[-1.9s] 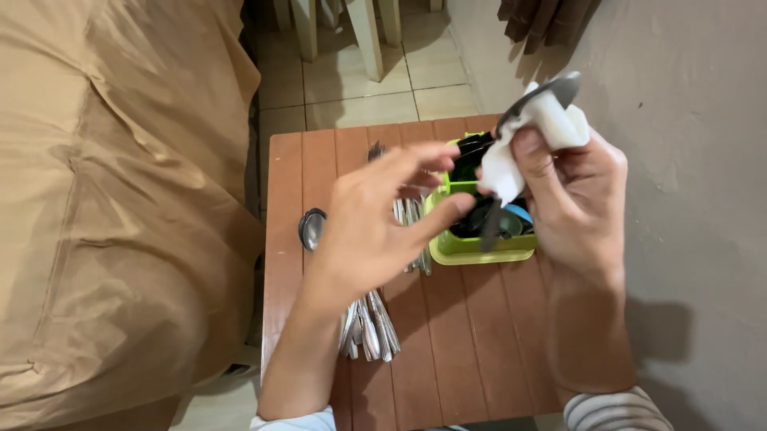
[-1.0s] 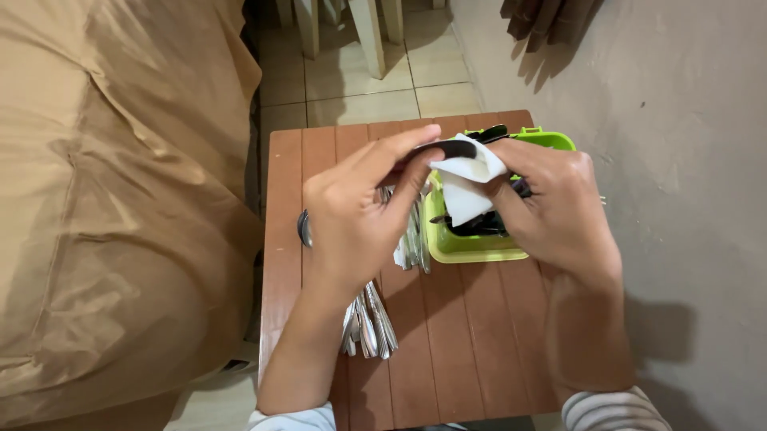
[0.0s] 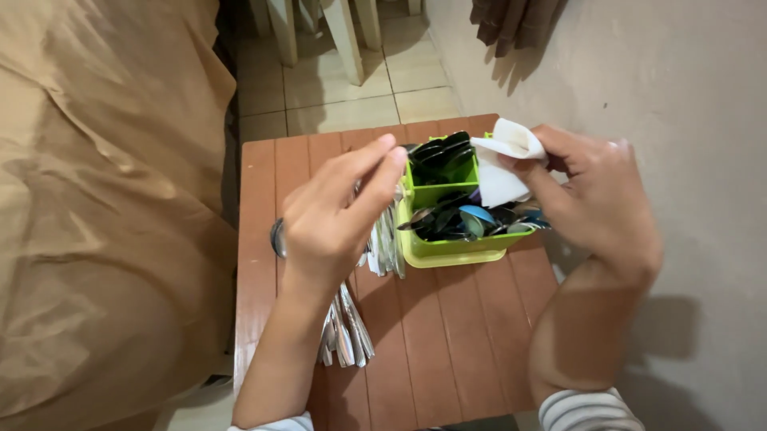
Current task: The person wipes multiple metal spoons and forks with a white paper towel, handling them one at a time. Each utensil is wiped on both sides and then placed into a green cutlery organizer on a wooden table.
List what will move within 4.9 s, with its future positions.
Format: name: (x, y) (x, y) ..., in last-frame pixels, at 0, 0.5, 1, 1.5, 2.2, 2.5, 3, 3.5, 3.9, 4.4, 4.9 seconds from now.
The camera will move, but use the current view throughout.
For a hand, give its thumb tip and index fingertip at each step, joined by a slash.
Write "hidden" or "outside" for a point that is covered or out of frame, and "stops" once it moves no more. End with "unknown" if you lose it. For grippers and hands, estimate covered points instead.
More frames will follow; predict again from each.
white paper towel: (505, 160) (474, 176) (450, 179) (347, 242) (347, 258) (349, 258) (374, 226) (442, 160) (443, 168) (445, 170) (441, 181)
metal spoon: (410, 153) (437, 169) hidden hidden hidden hidden hidden hidden hidden hidden hidden
metal spoon: hidden hidden hidden hidden (330, 288) (330, 290) (341, 243) (414, 187) (413, 183) (424, 191) (428, 195)
left hand: (391, 156)/(400, 154) (394, 161)/(431, 168) (407, 173)/(409, 147) (339, 267)/(323, 265) (341, 287)/(328, 264) (343, 287)/(328, 272) (348, 238)/(341, 205) (416, 211)/(415, 177) (411, 205)/(409, 178) (412, 210)/(416, 184) (427, 226)/(425, 244)
right hand: (510, 154)/(513, 161) (487, 169)/(486, 178) (455, 170)/(480, 192) (355, 232)/(326, 210) (358, 253)/(350, 242) (357, 250)/(348, 241) (365, 221)/(376, 206) (431, 178)/(481, 82) (440, 159)/(418, 124) (423, 170)/(435, 159) (415, 194)/(414, 174)

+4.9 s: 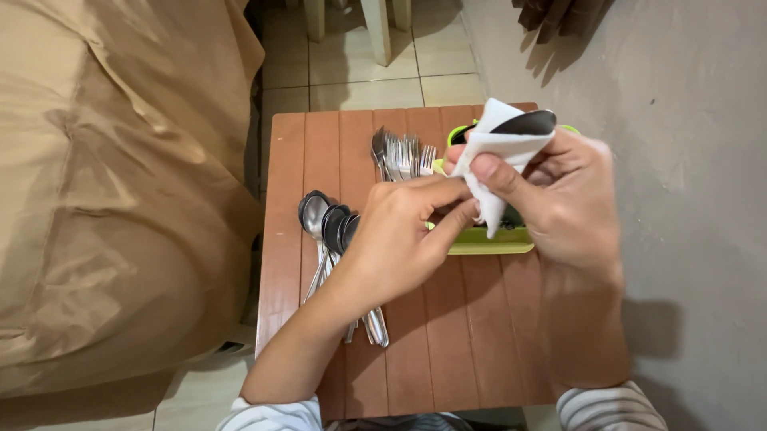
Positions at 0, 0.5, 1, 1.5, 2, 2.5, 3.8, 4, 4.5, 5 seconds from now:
white paper towel: (499, 156) (497, 144) (520, 133) (535, 131) (541, 132) (539, 133) (551, 132) (498, 146) (535, 132) (542, 130)
metal spoon: (482, 170) (481, 168) (482, 175) (486, 185) (492, 188) (493, 189) (499, 194) (481, 178) (471, 184) (474, 186)
left hand: (477, 202)/(470, 222) (474, 205)/(473, 209) (477, 212)/(464, 225) (483, 214)/(473, 225) (488, 217)/(481, 236) (491, 218)/(481, 237) (499, 223)/(481, 245) (483, 211)/(479, 206) (472, 207)/(462, 201) (476, 212)/(471, 210)
right hand: (472, 166)/(468, 148) (474, 152)/(469, 139) (497, 132)/(494, 121) (515, 118)/(528, 109) (530, 124)/(541, 104) (521, 119)/(523, 110) (538, 118)/(548, 112) (474, 155)/(477, 137) (511, 126)/(522, 119) (525, 118)/(534, 117)

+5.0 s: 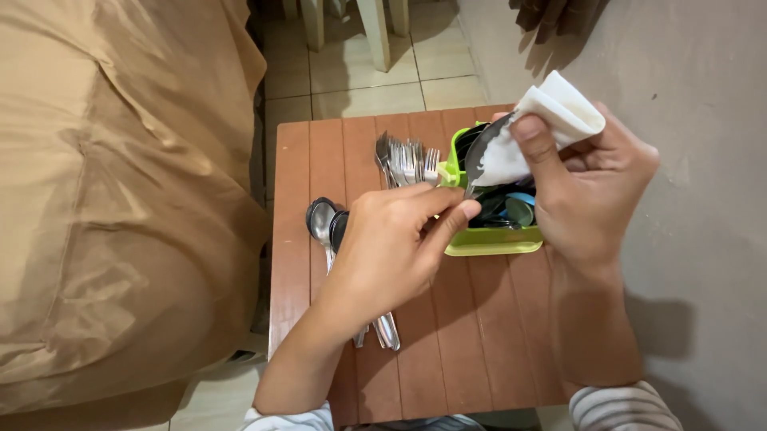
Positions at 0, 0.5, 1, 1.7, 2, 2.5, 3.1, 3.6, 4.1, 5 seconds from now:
white paper towel: (537, 126) (549, 125) (548, 122) (509, 181) (466, 187) (468, 180) (456, 174) (465, 192) (481, 194) (467, 205)
metal spoon: (472, 183) (483, 189) (490, 192) (496, 179) (463, 175) (461, 172) (451, 167) (450, 178) (466, 180) (469, 191)
left hand: (474, 208)/(470, 207) (488, 216)/(480, 227) (490, 218)/(480, 232) (475, 217)/(454, 142) (428, 174)/(435, 157) (428, 177)/(434, 159) (400, 162)/(415, 158) (395, 157)/(409, 149) (403, 178)/(416, 147) (423, 169)/(429, 161)
right hand: (519, 114)/(528, 113) (535, 116)/(539, 110) (531, 110)/(540, 91) (497, 177)/(492, 158) (455, 185)/(452, 158) (485, 178)/(468, 172) (489, 160)/(461, 166) (482, 192)/(461, 173) (479, 186)/(457, 171) (474, 195)/(453, 193)

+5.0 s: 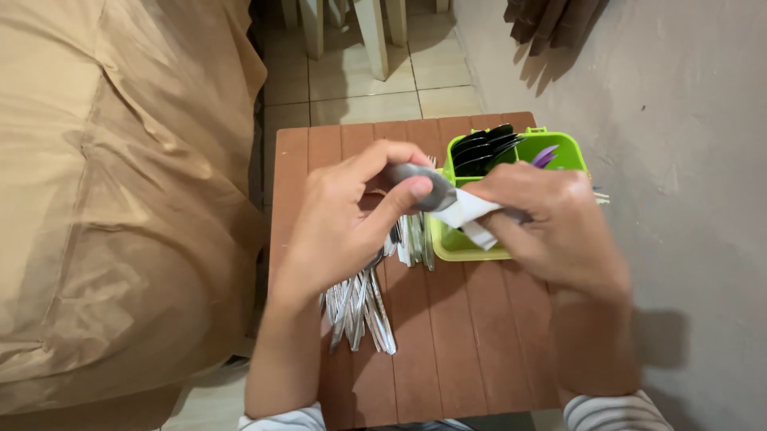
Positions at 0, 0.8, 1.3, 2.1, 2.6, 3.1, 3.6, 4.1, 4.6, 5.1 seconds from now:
white paper towel: (467, 215) (458, 205) (501, 213) (478, 198) (483, 180) (517, 171) (540, 151) (550, 145) (514, 173) (523, 206)
metal spoon: (470, 202) (441, 188) (434, 182) (452, 183) (422, 186) (479, 194) (492, 218) (500, 205) (496, 180) (505, 191)
left hand: (425, 181)/(431, 173) (367, 155)/(376, 140) (349, 163)/(335, 157) (449, 173)/(458, 146) (411, 157)/(425, 151) (482, 217)/(482, 222) (498, 232)/(480, 257) (500, 227)/(494, 237) (489, 209)/(481, 201) (438, 172)/(433, 145)
right hand: (474, 206)/(453, 204) (482, 200)/(444, 193) (488, 215)/(474, 213) (458, 188)/(469, 208) (471, 179)/(473, 174) (505, 147)/(496, 145) (541, 125)/(529, 130) (551, 116)/(533, 132) (507, 169)/(485, 171) (499, 216)/(496, 202)

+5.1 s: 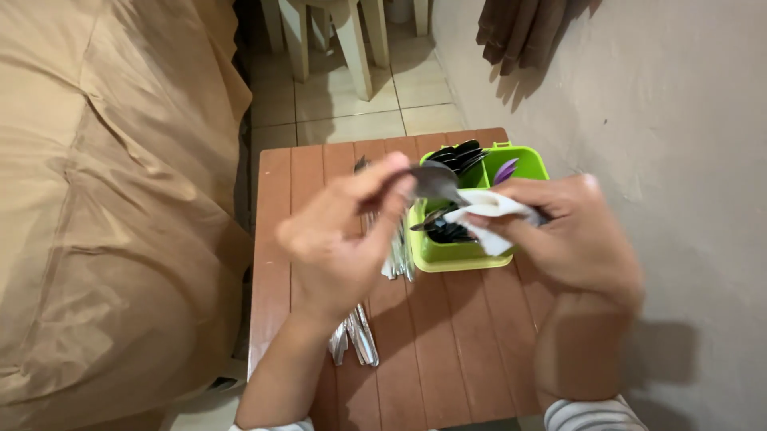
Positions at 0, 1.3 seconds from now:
white paper towel: (489, 217) (536, 171)
metal spoon: (469, 204) (475, 161)
left hand: (404, 188)/(399, 163) (467, 160)/(474, 167)
right hand: (467, 227)/(465, 214) (522, 164)/(519, 161)

